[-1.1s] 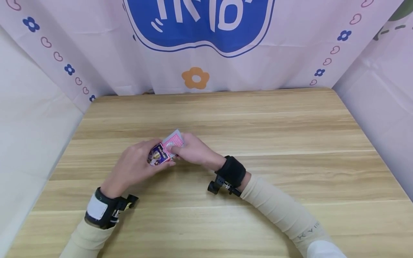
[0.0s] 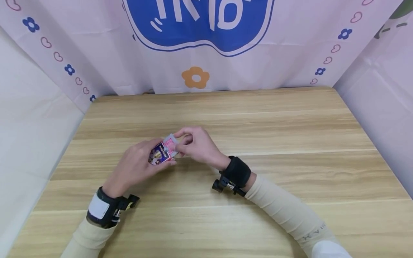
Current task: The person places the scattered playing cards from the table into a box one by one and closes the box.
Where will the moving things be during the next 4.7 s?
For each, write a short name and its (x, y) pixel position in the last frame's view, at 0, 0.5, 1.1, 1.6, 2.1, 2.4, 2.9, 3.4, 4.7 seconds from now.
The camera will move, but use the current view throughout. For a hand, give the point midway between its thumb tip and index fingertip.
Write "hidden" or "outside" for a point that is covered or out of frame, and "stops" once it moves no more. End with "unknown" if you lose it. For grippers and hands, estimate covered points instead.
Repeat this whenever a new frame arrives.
purple playing card box: (159, 154) (158, 154) (163, 156) (167, 145) (210, 125) (219, 125) (219, 134) (211, 136) (213, 137)
left hand: (163, 152) (163, 151) (165, 154) (167, 141) (191, 122) (202, 117) (204, 124) (210, 127) (216, 137)
right hand: (169, 143) (170, 142) (163, 151) (173, 142) (216, 113) (228, 111) (221, 119) (218, 119) (218, 125)

